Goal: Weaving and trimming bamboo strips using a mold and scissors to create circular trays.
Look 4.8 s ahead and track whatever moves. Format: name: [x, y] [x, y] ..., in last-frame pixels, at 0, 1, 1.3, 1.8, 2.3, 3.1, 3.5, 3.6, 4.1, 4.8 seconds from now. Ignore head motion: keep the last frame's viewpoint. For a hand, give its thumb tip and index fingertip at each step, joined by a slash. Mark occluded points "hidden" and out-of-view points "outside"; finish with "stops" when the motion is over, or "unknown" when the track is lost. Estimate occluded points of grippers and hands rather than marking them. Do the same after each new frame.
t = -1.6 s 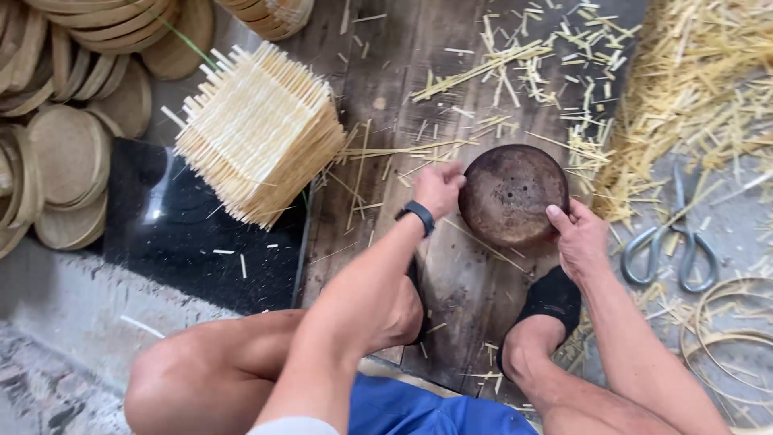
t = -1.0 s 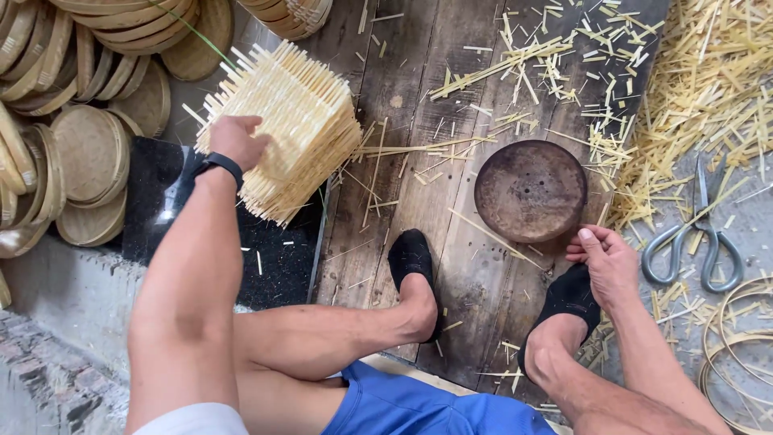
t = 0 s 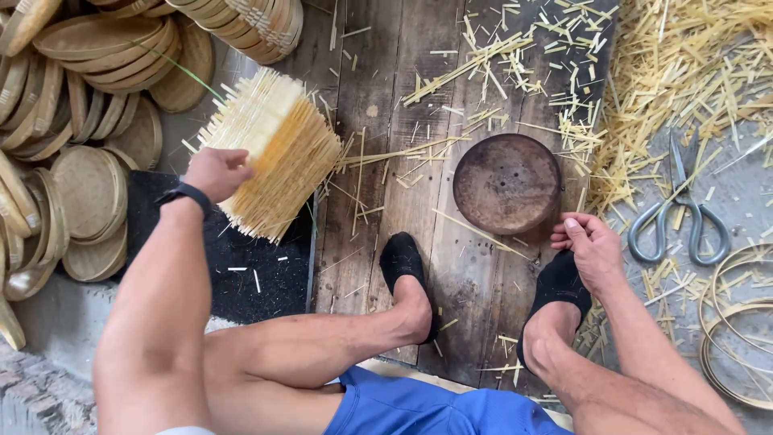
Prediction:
woven bamboo mat: [256, 118] [510, 190] [511, 186] [522, 178] [521, 179] [512, 186] stops
thin bamboo hoop: hidden outside outside outside outside [639, 224] [539, 254] [540, 249] [519, 144] [511, 173]
left hand: [247, 168]/[239, 149] [454, 193]/[438, 179] [462, 194]/[447, 181] [494, 232]/[531, 194] [495, 244]/[536, 199] [569, 159]/[579, 164] [525, 120]/[520, 192] [511, 122]/[510, 191] [459, 104]/[479, 113] [468, 150]/[465, 151]
right hand: [570, 220]/[562, 216] [559, 197]/[565, 184] [563, 194]/[567, 182] [580, 194]/[598, 180] [730, 343]/[760, 341] [649, 228]/[672, 171] [538, 191]/[533, 181] [536, 193]/[532, 186] [678, 115]/[634, 139] [583, 176]/[589, 171]

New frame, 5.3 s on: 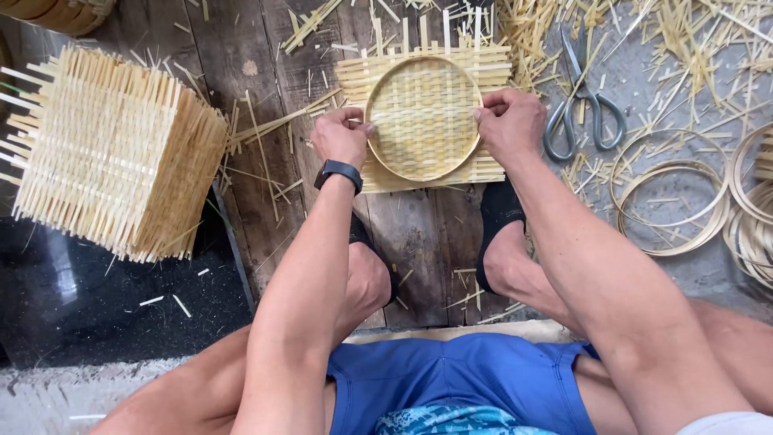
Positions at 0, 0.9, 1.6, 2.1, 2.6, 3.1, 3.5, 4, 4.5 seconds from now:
round dark wooden mold: hidden hidden hidden hidden hidden hidden hidden [446, 67] [454, 113]
woven bamboo mat: [423, 117] [423, 117] [430, 110] [437, 105] [422, 93] [424, 106] [423, 116] [506, 71] [495, 93]
thin bamboo hoop: [424, 118] [428, 132] [431, 118] [436, 110] [422, 97] [424, 110] [422, 119] [487, 79] [488, 100]
large metal scissors: [581, 93] [581, 93] [581, 93] [581, 93] [581, 93] [581, 93] [581, 93] [581, 93] [562, 101]
left hand: [370, 129]/[359, 113] [378, 136]/[368, 128] [430, 75]/[426, 62] [427, 63]/[426, 63] [417, 61]/[416, 65] [417, 60]/[405, 85] [392, 52]/[402, 74] [436, 113]/[449, 87] [479, 144]/[449, 82]
right hand: [478, 112]/[484, 106] [484, 123]/[491, 116] [437, 165]/[435, 187] [432, 174]/[440, 189] [436, 59]/[434, 58] [453, 56]/[450, 102] [454, 59]/[447, 90] [699, 83]/[709, 86] [550, 159]/[581, 137]

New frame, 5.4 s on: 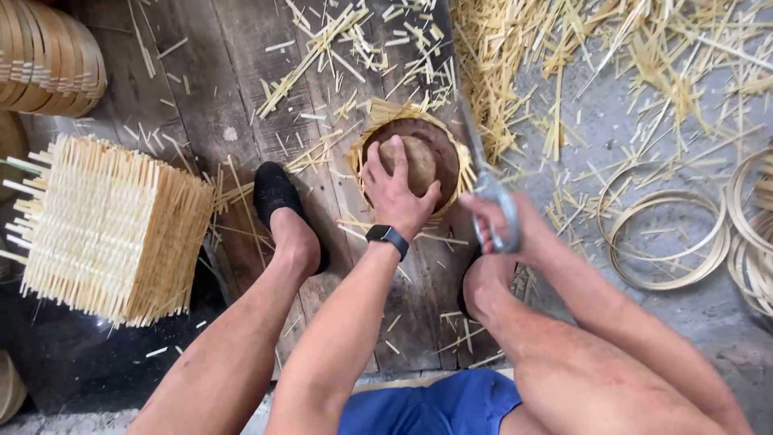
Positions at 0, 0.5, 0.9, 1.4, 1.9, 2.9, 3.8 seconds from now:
round dark wooden mold: [411, 163] [422, 173] [435, 176] [438, 180] [431, 171] [438, 178] [441, 173]
woven bamboo mat: [411, 160] [422, 171] [433, 173] [433, 180] [427, 169] [428, 175] [434, 170]
thin bamboo hoop: [411, 164] [420, 173] [432, 176] [433, 180] [426, 171] [432, 178] [434, 173]
large metal scissors: [486, 181] [495, 175] [501, 158] [497, 152] [496, 148] [508, 154] [504, 150]
left hand: [434, 186]/[398, 136] [447, 196]/[413, 138] [445, 204]/[431, 141] [427, 216]/[453, 153] [454, 196]/[409, 141] [436, 216]/[454, 154] [439, 215]/[454, 154]
right hand: [463, 204]/[475, 221] [497, 200]/[533, 177] [507, 173]/[539, 156] [507, 167]/[540, 150] [500, 168]/[537, 147] [528, 165]/[551, 157] [521, 165]/[545, 151]

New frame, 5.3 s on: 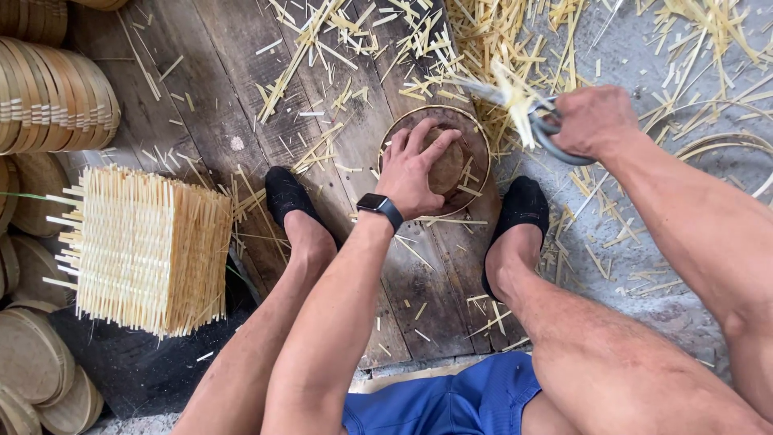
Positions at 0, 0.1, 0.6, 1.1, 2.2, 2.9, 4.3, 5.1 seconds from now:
round dark wooden mold: [436, 161] [449, 163] [449, 163] [449, 163] [441, 158] [436, 156] [558, 171] [407, 148]
woven bamboo mat: hidden hidden hidden hidden hidden [426, 147] [205, 57] [132, 60]
thin bamboo hoop: [436, 161] [438, 160] [454, 169] [449, 164] [444, 161] [429, 149] [204, 57] [132, 60]
large metal scissors: [529, 106] [560, 95] [573, 88] stops
left hand: [440, 200]/[458, 133] [452, 176]/[438, 110] [463, 108]/[452, 108] [461, 104]/[450, 108] [407, 188]/[415, 183] [424, 176]/[415, 154] [247, 122]/[250, 94] [237, 146]/[198, 97]
right hand: [548, 128]/[574, 127] [559, 120]/[588, 132] [503, 145]/[508, 133] [488, 137]/[494, 134] [492, 178]/[483, 179] [442, 182]/[471, 127] [612, 179]/[595, 153] [478, 142]/[463, 131]

